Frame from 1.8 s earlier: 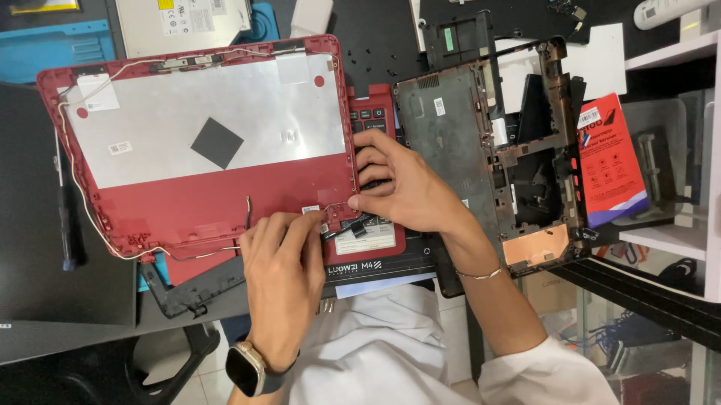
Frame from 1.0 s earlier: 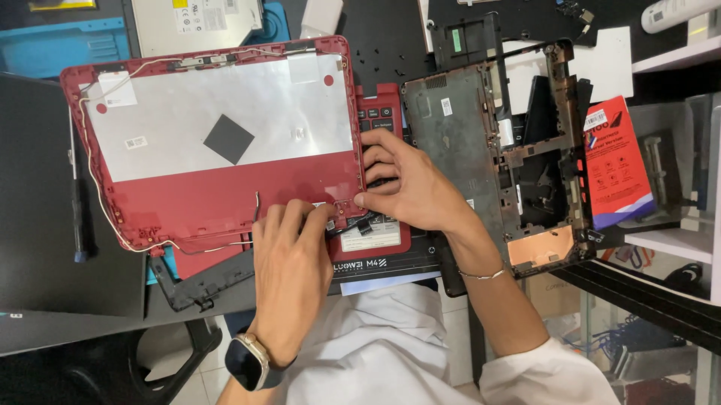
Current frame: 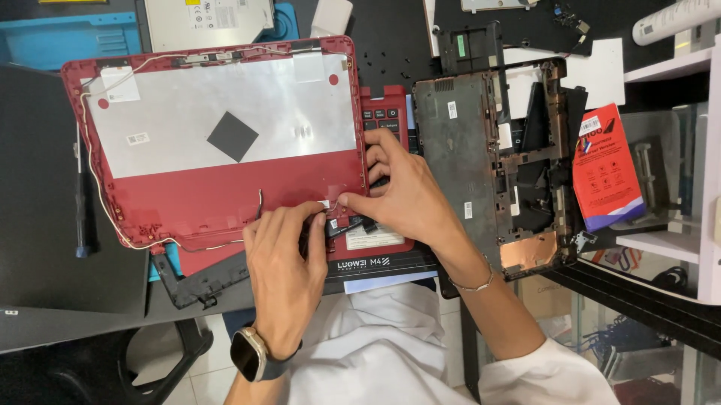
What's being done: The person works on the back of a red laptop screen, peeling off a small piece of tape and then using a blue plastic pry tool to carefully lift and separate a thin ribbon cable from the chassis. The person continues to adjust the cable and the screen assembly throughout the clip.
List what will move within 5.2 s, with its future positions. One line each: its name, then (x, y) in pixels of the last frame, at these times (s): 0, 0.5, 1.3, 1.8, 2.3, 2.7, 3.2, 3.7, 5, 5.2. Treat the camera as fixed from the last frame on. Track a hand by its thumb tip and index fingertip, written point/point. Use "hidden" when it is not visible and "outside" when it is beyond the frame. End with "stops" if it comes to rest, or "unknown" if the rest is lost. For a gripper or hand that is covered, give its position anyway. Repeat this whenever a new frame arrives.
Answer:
thin display cable with ribbon connector: (234, 242) (234, 243) (320, 207) (323, 208) (322, 208) (318, 207) (304, 209) (301, 209) (282, 216) (286, 220)
left hand: (320, 219)/(319, 208) (322, 215)/(321, 206) (312, 200)/(316, 189) (317, 212)/(316, 202) (301, 226)/(314, 200) (298, 226)/(309, 201) (283, 220)/(288, 202) (280, 220)/(285, 200) (268, 235)/(266, 206) (257, 234)/(250, 215)

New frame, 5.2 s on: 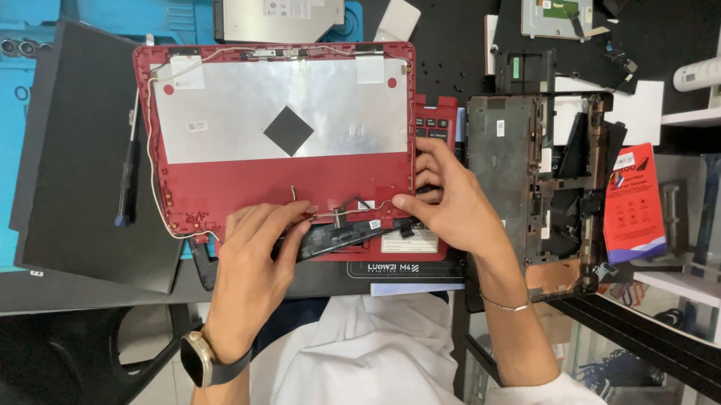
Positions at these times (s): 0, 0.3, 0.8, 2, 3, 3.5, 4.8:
thin display cable with ribbon connector: (336, 214) (335, 219) (331, 224) (327, 223) (256, 209) stops
left hand: (305, 224)/(303, 204) (306, 238)/(305, 229) (274, 253)/(271, 240) (245, 234)/(240, 220) (353, 223)/(358, 207) (350, 219)/(354, 204) (348, 213)/(357, 201)
right hand: (394, 202)/(405, 149) (395, 202)/(406, 147) (396, 202)/(405, 151) (397, 204)/(405, 152) (392, 203)/(405, 150) (389, 202)/(404, 152) (378, 228)/(374, 209)

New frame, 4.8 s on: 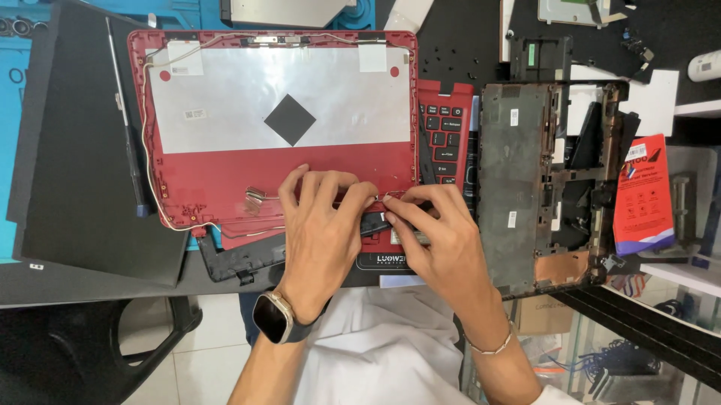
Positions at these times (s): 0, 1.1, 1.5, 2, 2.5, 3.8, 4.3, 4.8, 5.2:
red laptop screen back cover: (279, 127) (280, 125) (276, 118) (269, 121) (268, 120) (265, 128) stops
thin display cable with ribbon connector: (268, 198) (267, 194) (265, 190) (274, 180) (280, 178) (266, 188) (260, 197) (266, 213) (272, 225)
left hand: (362, 203)/(372, 190) (351, 206)/(366, 191) (347, 212)/(366, 189) (351, 210)/(372, 173) (360, 203)/(380, 176) (352, 214)/(367, 178) (345, 223)/(360, 187) (355, 233)/(368, 198) (365, 229)/(371, 208)
right hand: (393, 217)/(389, 198) (387, 220)/(389, 195) (386, 215)/(389, 191) (382, 224)/(381, 197) stops

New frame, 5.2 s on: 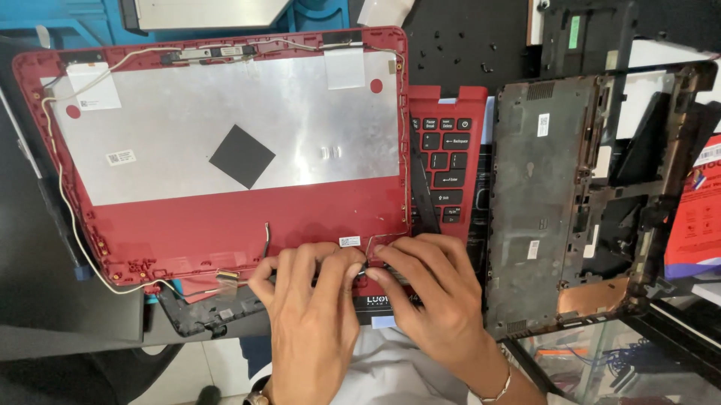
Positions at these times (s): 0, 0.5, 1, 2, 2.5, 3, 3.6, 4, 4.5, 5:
thin display cable with ribbon connector: (237, 280) (236, 281) (230, 280) (228, 278) (220, 275) (225, 274) (221, 241) (218, 270) (217, 273) (215, 279)
left hand: (351, 275)/(356, 254) (347, 283)/(355, 255) (342, 273)/(349, 256) (343, 273)/(345, 251) (324, 274)/(341, 244) (327, 272)/(347, 251) (319, 277)/(345, 249) (319, 289)/(339, 257) (320, 288)/(337, 253) (323, 279)/(331, 254)
right hand: (374, 267)/(384, 248) (373, 272)/(373, 248) (375, 270)/(381, 250) (373, 267)/(385, 233) (376, 266)/(385, 235) (375, 269)/(378, 240) (375, 270)/(369, 248) stops

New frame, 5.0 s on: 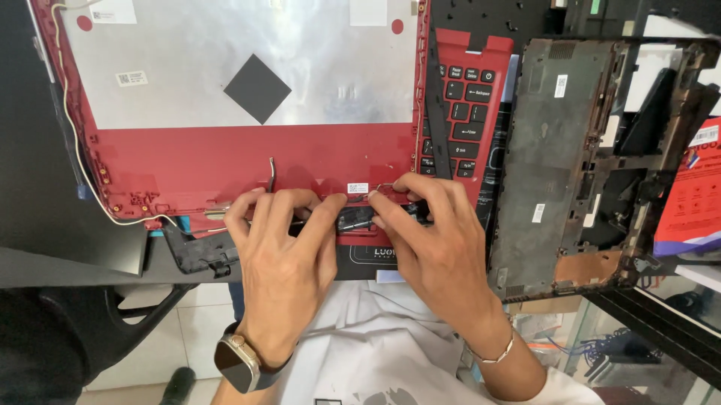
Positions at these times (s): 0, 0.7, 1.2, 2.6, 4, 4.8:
thin display cable with ribbon connector: (219, 211) (219, 209) (216, 205) (234, 201) (231, 198) (223, 205)
left hand: (328, 226)/(340, 197) (329, 210)/(330, 188) (327, 206)/(330, 188) (339, 182)/(333, 176) (339, 186)/(329, 180) (342, 204)/(337, 193)

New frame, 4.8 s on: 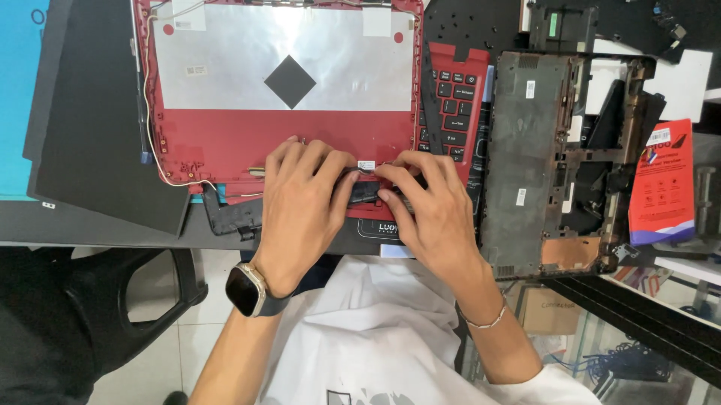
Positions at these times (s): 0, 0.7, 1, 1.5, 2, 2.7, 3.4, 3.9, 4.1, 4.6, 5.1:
red laptop screen back cover: (281, 89) (283, 88) (283, 87) (289, 85) (286, 81) (286, 73) (288, 84) stops
thin display cable with ribbon connector: (257, 171) (255, 173) (252, 176) (338, 179) (335, 177) (334, 169) (346, 173) (322, 178) (323, 178) (324, 180) (334, 166)
left hand: (353, 174)/(349, 165) (343, 180)/(345, 171) (343, 179)/(340, 173) (347, 177)/(334, 176) (348, 177)/(332, 175) (344, 173)/(332, 165) (336, 187)/(337, 172) (303, 183)/(300, 171) (292, 181)/(287, 175) (292, 194)/(287, 187) (293, 195)/(286, 187)
right hand: (384, 192)/(381, 170) (384, 191)/(383, 169) (384, 191)/(383, 169) (383, 194)/(384, 173) (385, 190)/(387, 169) (387, 203)/(371, 171) (383, 206)/(366, 179) (383, 204)/(361, 177) (384, 203)/(359, 179) (383, 207)/(357, 175) (384, 206)/(360, 157)

